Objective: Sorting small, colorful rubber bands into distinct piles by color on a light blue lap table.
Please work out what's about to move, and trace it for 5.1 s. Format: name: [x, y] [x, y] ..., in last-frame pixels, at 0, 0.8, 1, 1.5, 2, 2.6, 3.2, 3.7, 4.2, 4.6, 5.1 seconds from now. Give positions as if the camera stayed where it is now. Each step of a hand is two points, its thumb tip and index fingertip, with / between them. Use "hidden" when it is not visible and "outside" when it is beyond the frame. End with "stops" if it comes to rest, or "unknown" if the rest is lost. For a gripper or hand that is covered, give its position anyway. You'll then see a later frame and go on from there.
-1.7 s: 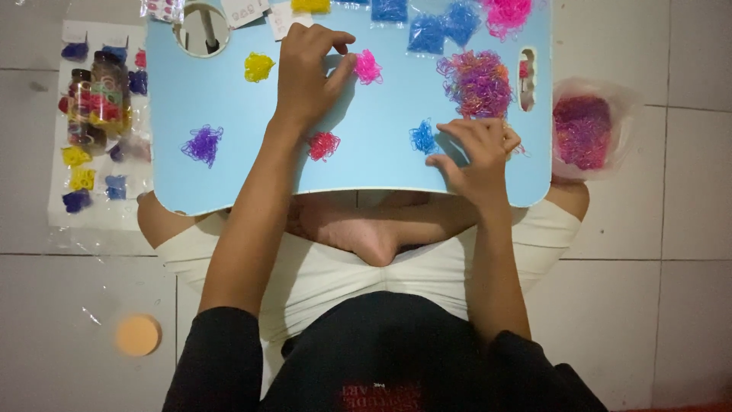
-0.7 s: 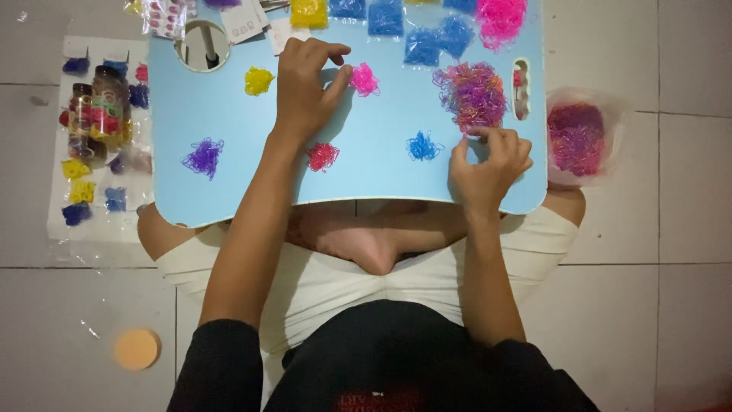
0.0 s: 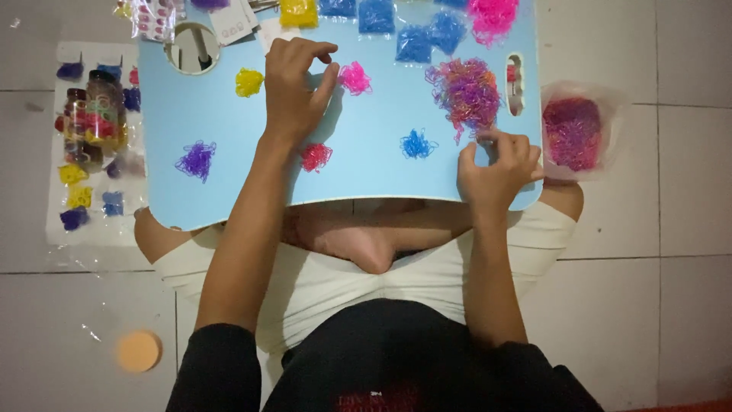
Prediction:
small red rubber band: hidden hidden hidden hidden hidden hidden [481, 134] [430, 142] [358, 141] hidden hidden
left hand: [334, 62]/[335, 50] [311, 132]/[301, 111] [312, 133]/[304, 114] [310, 135]/[301, 116] [310, 133]/[302, 114] [310, 133]/[300, 114] [307, 137]/[301, 118] [315, 135]/[312, 121] [343, 165]/[338, 135] [332, 150]/[329, 145] [337, 148]/[330, 138]
right hand: [475, 145]/[479, 137] [485, 131]/[481, 135] [471, 141]/[480, 140] [476, 151]/[477, 145] [473, 144]/[472, 140] [468, 142]/[467, 141] [485, 138]/[477, 138] [433, 138]/[434, 136] [359, 145]/[353, 141] [418, 141]/[414, 137] [471, 144]/[475, 133]

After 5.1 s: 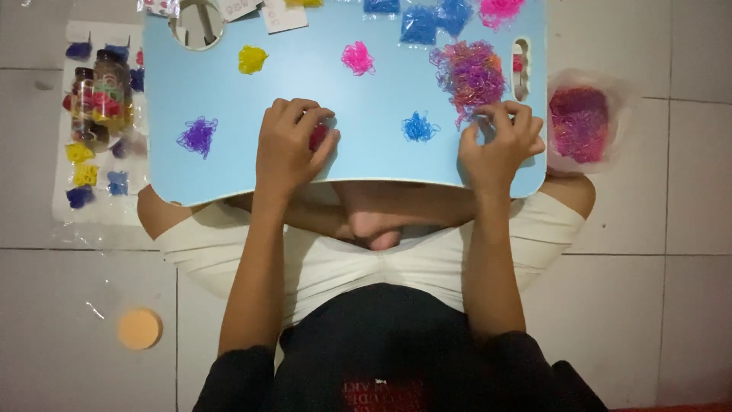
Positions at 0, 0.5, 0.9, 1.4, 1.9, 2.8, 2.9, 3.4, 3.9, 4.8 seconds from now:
small purple rubber band: hidden hidden hidden hidden [485, 112] [352, 139] [332, 135] [317, 119] [176, 120] hidden
left hand: [335, 127]/[329, 117] [335, 126]/[327, 115] [335, 128]/[327, 116] [333, 127]/[326, 114] [335, 128]/[326, 113] [340, 141]/[336, 125] [334, 140]/[334, 131] [315, 121]/[316, 117] [167, 122]/[171, 114] [240, 107]/[227, 92]
right hand: [472, 128]/[476, 117] [474, 125]/[478, 116] [474, 125]/[477, 117] [478, 121]/[478, 120] [487, 115]/[486, 113] [356, 140]/[353, 132] [338, 139]/[334, 131] [336, 137]/[337, 127] stops

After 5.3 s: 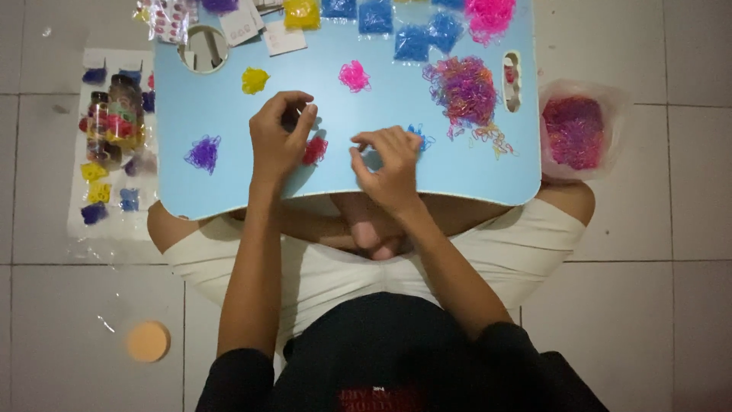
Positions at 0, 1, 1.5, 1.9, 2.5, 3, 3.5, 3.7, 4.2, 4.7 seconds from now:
small yellow rubber band: hidden [475, 140] [391, 139] [331, 128] [250, 61] [252, 71] hidden hidden hidden hidden
left hand: [310, 103]/[308, 99] [314, 105]/[313, 101] [323, 114]/[320, 105] [328, 131]/[332, 120] [249, 68]/[252, 62] [244, 73]/[251, 69] [258, 77]/[259, 72] [267, 78]/[259, 60] [318, 66]/[317, 68] [319, 72]/[318, 74]
right hand: [354, 149]/[352, 142] [472, 149]/[474, 147] [395, 135]/[394, 137] [339, 136]/[332, 131] [344, 142]/[340, 134] [344, 141]/[339, 136] stops

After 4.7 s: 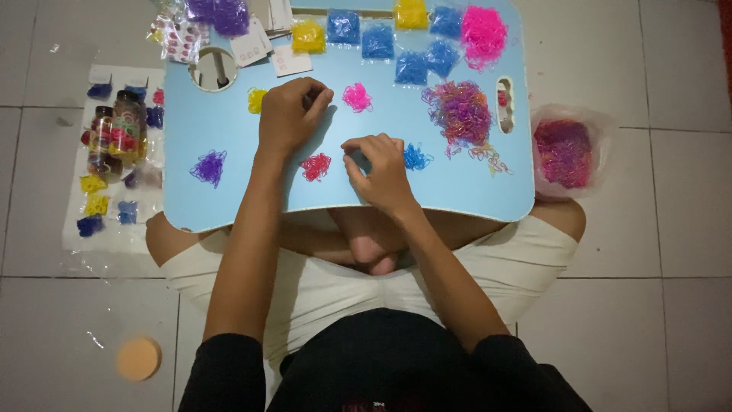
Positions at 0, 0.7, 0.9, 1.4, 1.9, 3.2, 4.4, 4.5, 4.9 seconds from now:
right hand: [344, 157]/[342, 148] [348, 156]/[345, 147] [380, 151]/[381, 143] [495, 157]/[496, 147] [483, 153]/[485, 148] [451, 146]/[454, 146] [459, 154]/[451, 152] [459, 152]/[451, 150] [467, 147]/[459, 144]

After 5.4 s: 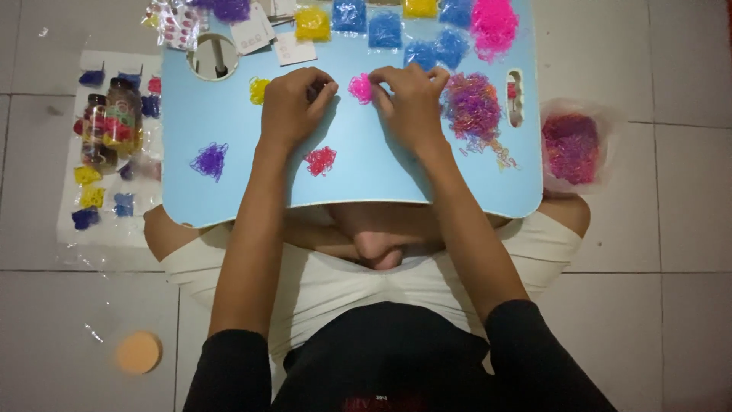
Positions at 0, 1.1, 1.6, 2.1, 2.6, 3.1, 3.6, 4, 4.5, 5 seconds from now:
small blue rubber band: hidden hidden hidden hidden [467, 151] [467, 152] [432, 135] hidden hidden hidden
left hand: [332, 88]/[330, 87] [332, 86]/[331, 85] [330, 87]/[332, 87] [331, 87]/[332, 88] [332, 87]/[334, 87] [331, 85]/[333, 86] [332, 86]/[332, 87] [331, 86]/[332, 86] [335, 148]/[316, 112] [347, 179]/[324, 128]
right hand: [376, 87]/[370, 82] [420, 106]/[412, 77] [480, 156]/[479, 149] [508, 163]/[503, 149] [477, 153]/[480, 147] [477, 152]/[475, 152] [421, 153]/[434, 132] [411, 148]/[410, 139] [454, 155]/[455, 151] [460, 151]/[462, 151]

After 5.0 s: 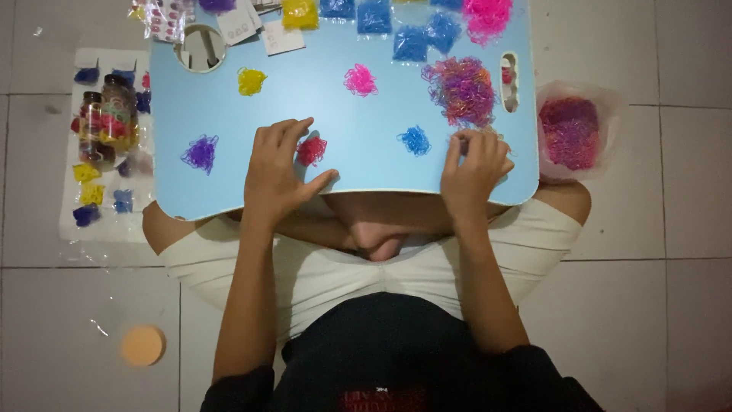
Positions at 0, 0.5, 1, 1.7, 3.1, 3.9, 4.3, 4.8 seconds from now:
small red rubber band: [455, 135] [313, 146] [302, 171] hidden hidden hidden hidden hidden
small red rubber band: hidden hidden hidden hidden hidden hidden [462, 135] [329, 144]
left hand: [337, 172]/[312, 121] [327, 170]/[307, 123] [245, 145]/[225, 127] [336, 147]/[330, 138] [339, 148]/[327, 138] [338, 149]/[328, 137] [339, 151]/[327, 134] [332, 166]/[318, 117]
right hand: [453, 141]/[454, 141] [318, 149]/[319, 146] [496, 132]/[498, 126] [486, 137]/[488, 132] [466, 135]/[470, 136] [466, 134]/[468, 135] [461, 134]/[463, 139] [334, 147]/[337, 145]

